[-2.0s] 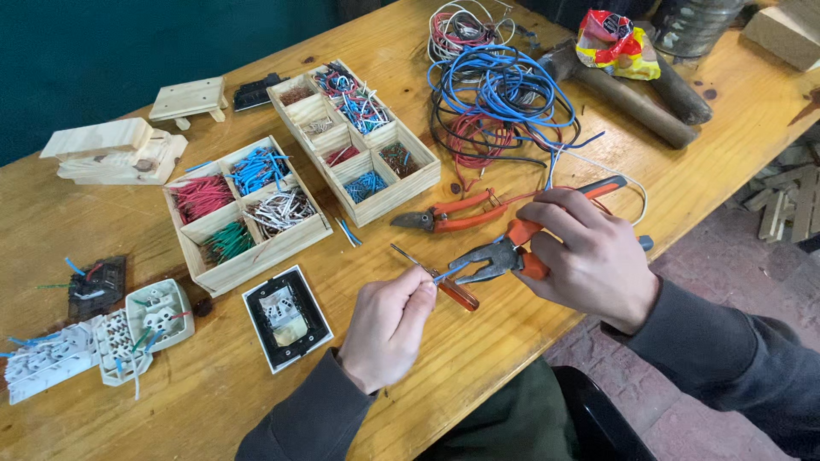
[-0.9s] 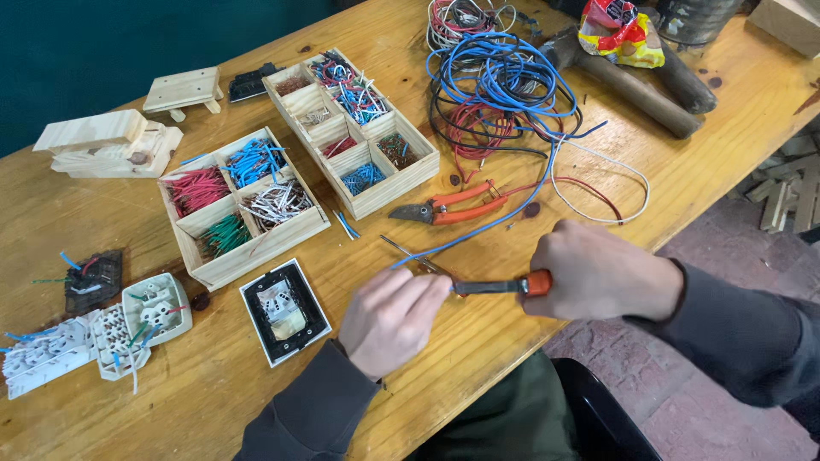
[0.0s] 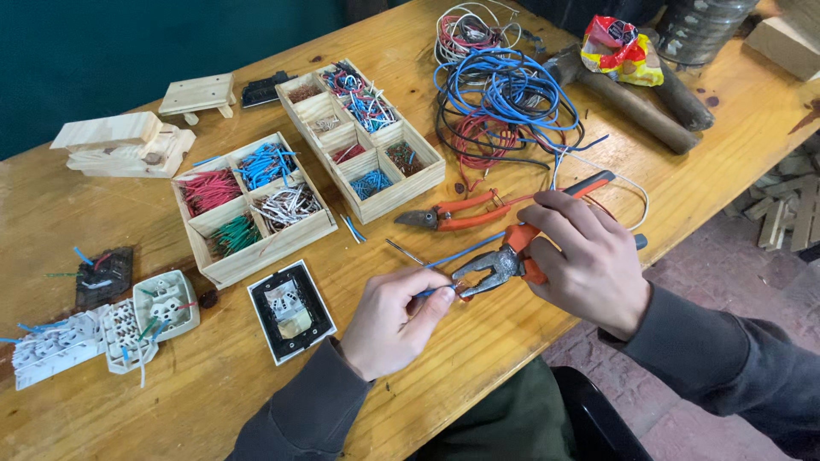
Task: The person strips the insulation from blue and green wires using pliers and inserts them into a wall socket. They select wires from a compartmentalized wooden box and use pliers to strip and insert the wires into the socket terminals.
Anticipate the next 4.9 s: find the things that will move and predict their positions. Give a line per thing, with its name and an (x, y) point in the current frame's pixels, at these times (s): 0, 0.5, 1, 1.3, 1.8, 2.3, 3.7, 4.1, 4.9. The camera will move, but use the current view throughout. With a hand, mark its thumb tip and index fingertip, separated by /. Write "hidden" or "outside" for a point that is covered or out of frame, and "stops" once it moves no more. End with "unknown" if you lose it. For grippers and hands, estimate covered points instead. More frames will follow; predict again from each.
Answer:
orange and grey combination pliers: (515, 256) (519, 259) (518, 251) (517, 251) (519, 255) (525, 264) (512, 256) (520, 283) (519, 259)
long blue wire: (493, 238) (517, 228) (490, 241) (487, 242) (493, 239) (522, 220) (488, 238) (513, 210) (520, 220)
left hand: (449, 289)/(450, 302) (445, 282)/(446, 298) (445, 285)/(449, 302) (445, 284)/(447, 306) (442, 283)/(444, 304) (447, 282)/(455, 286) (441, 284)/(446, 301) (435, 289)/(442, 282) (444, 286)/(450, 285)
right hand: (531, 252)/(543, 250) (537, 251)/(549, 257) (537, 238)/(550, 247) (535, 229)/(551, 251) (533, 242)/(552, 250) (527, 270)/(544, 264) (525, 242)/(540, 247) (512, 297)/(542, 285) (535, 261)/(549, 257)

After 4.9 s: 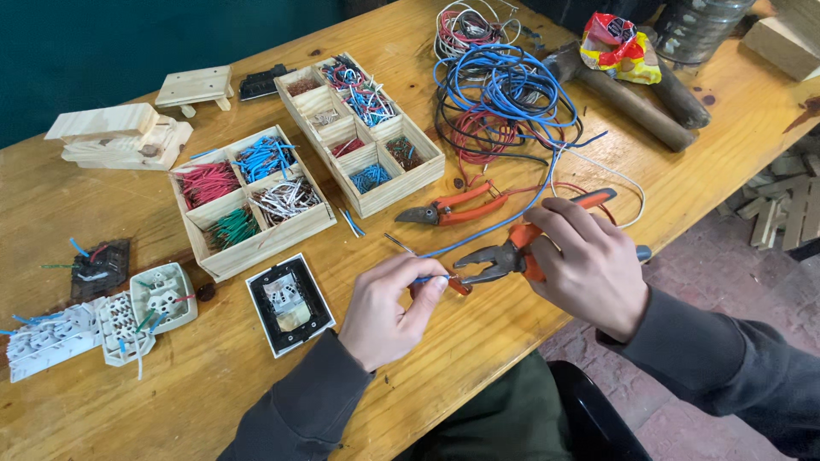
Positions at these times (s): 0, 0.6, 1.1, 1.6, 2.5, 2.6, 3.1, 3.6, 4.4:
orange and grey combination pliers: (518, 254) (516, 261) (528, 280) (514, 242) (511, 237) (511, 240) (514, 280) (506, 242) (507, 263)
long blue wire: (520, 214) (518, 213) (520, 210) (488, 233) (549, 171) (548, 173) (514, 204) (549, 175) (509, 207)
left hand: (443, 279)/(449, 279) (436, 271)/(440, 270) (440, 280)/(445, 275) (435, 265)/(437, 269) (432, 261)/(436, 269) (428, 262)/(434, 266) (426, 277)/(436, 276) (421, 262)/(425, 259) (424, 269)/(433, 265)
right hand: (534, 255)/(548, 251) (531, 262)/(541, 256) (531, 303)/(550, 296) (539, 243)/(543, 239) (524, 215)/(542, 231) (532, 234)/(537, 236) (512, 299)/(530, 293) (519, 247)/(526, 245) (510, 258)/(527, 256)

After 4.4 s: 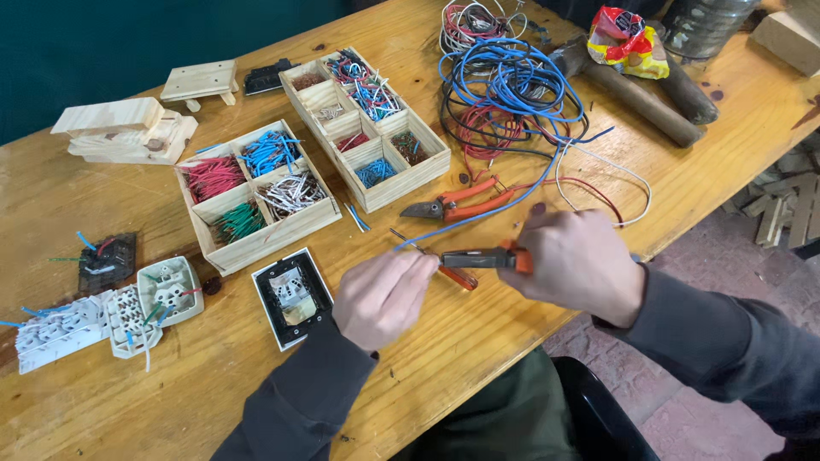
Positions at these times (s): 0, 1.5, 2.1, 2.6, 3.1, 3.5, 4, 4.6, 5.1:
orange and grey combination pliers: (514, 259) (511, 253) (522, 277) (513, 245) (513, 250) (526, 297) (510, 236) (508, 232) (518, 274)
long blue wire: (518, 202) (521, 208) (522, 214) (561, 172) (521, 213) (519, 203) (556, 164) (557, 164) (518, 198)
left hand: (432, 264)/(440, 260) (431, 264)/(440, 263) (431, 278)/(433, 274) (437, 268)/(441, 267) (432, 264)/(439, 264) (446, 308)/(447, 304) (433, 264)/(437, 258) (428, 252)/(430, 256) (432, 273)/(436, 279)
right hand: (517, 253)/(534, 252) (526, 252)/(533, 241) (520, 306)/(536, 295) (536, 247)/(540, 238) (534, 247)/(541, 243) (529, 327)/(537, 305) (522, 235)/(532, 232) (530, 232)/(537, 230) (522, 287)/(531, 282)

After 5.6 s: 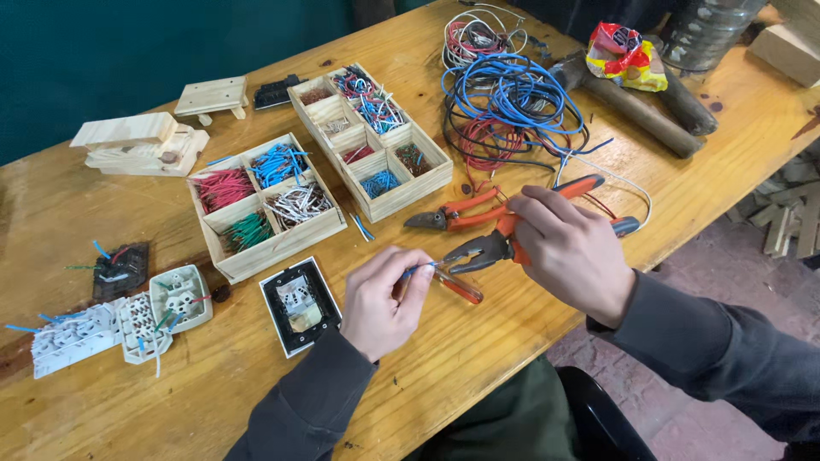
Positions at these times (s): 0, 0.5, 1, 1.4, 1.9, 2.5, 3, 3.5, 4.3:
orange and grey combination pliers: (509, 241) (508, 242) (514, 270) (510, 243) (509, 240) (517, 271) (507, 241) (509, 250) (519, 269)
long blue wire: (559, 174) (558, 175) (524, 211) (563, 173) (563, 171) (529, 215) (566, 163) (561, 175) (539, 224)
left hand: (429, 265)/(431, 265) (428, 262)/(431, 266) (428, 280)/(432, 276) (430, 270)/(432, 268) (427, 265)/(431, 266) (430, 273)/(434, 271) (433, 269)/(438, 267) (430, 269)/(434, 266) (438, 282)/(444, 278)
right hand: (527, 240)/(527, 237) (524, 225)/(531, 233) (508, 290)/(525, 282) (524, 240)/(529, 237) (532, 230)/(542, 233) (515, 284)/(532, 270) (521, 233)/(529, 233) (522, 242)/(533, 241) (526, 289)/(542, 287)

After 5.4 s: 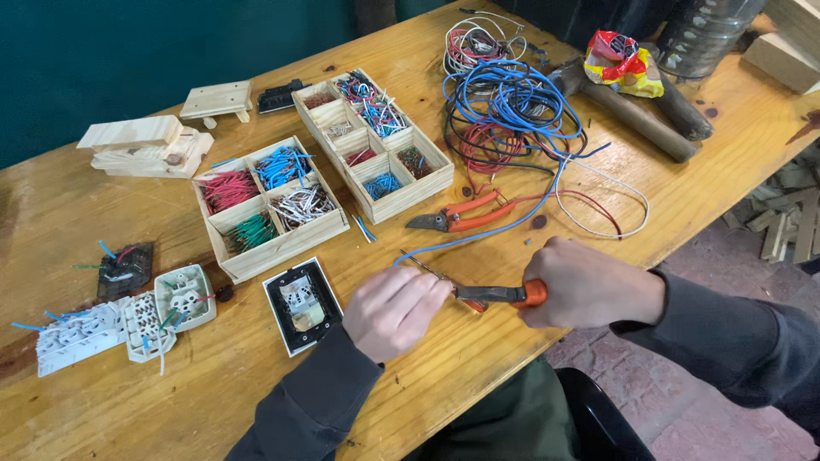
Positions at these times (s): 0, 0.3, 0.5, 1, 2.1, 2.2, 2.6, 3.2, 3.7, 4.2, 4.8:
orange and grey combination pliers: (525, 295) (518, 275) (517, 271) (518, 288) (514, 270) (515, 291) (518, 295) (513, 265) (524, 322) (514, 255) (516, 258)
long blue wire: (523, 220) (532, 220) (535, 220) (530, 222) (536, 218) (531, 217) (539, 224) (549, 214) (531, 220) (561, 208) (559, 204)
left hand: (448, 285)/(449, 289) (443, 283)/(445, 278) (443, 283)/(445, 278) (443, 282)/(447, 283) (438, 276)/(442, 274) (438, 280)/(446, 278) (435, 284)/(441, 280) (435, 277)/(441, 275) (454, 312)/(462, 309) (419, 251)/(422, 246) (432, 261)/(434, 260)
right hand: (527, 316)/(548, 305) (527, 289)/(534, 281) (525, 279)/(530, 274) (519, 290)/(544, 283) (526, 271)/(535, 268) (515, 294)/(538, 289) (514, 316)/(535, 308) (529, 265)/(535, 264) (514, 362)/(549, 357) (529, 282)/(529, 263) (504, 280)/(507, 253)

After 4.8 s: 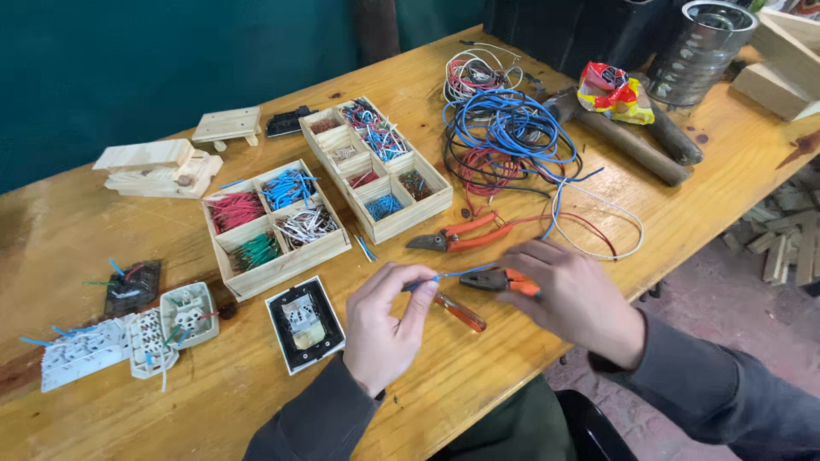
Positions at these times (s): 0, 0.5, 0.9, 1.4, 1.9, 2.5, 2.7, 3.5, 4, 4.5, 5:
orange and grey combination pliers: (512, 279) (522, 278) (530, 276) stops
long blue wire: (550, 228) (537, 236) (541, 240) (527, 232) (534, 239) (532, 230) (538, 227) (569, 193) (645, 202) stops
left hand: (429, 281)/(431, 280) (453, 307)/(453, 300) (455, 305)/(454, 303) (460, 314)/(457, 311) (449, 310)/(452, 312) (459, 314)/(454, 313) (467, 321)/(464, 311) (524, 243)/(527, 228) (495, 198)/(501, 185) (453, 243)/(445, 231) (323, 307)/(312, 296)
right hand: (500, 301)/(503, 274) (469, 304)/(463, 295) (466, 313)/(464, 305) (474, 320)/(470, 326) (469, 322)/(468, 317) (466, 315)/(461, 318) (474, 321)/(472, 316) (564, 255)/(562, 249) (531, 208)/(529, 202) (534, 226)/(536, 232) (380, 294)/(384, 298)

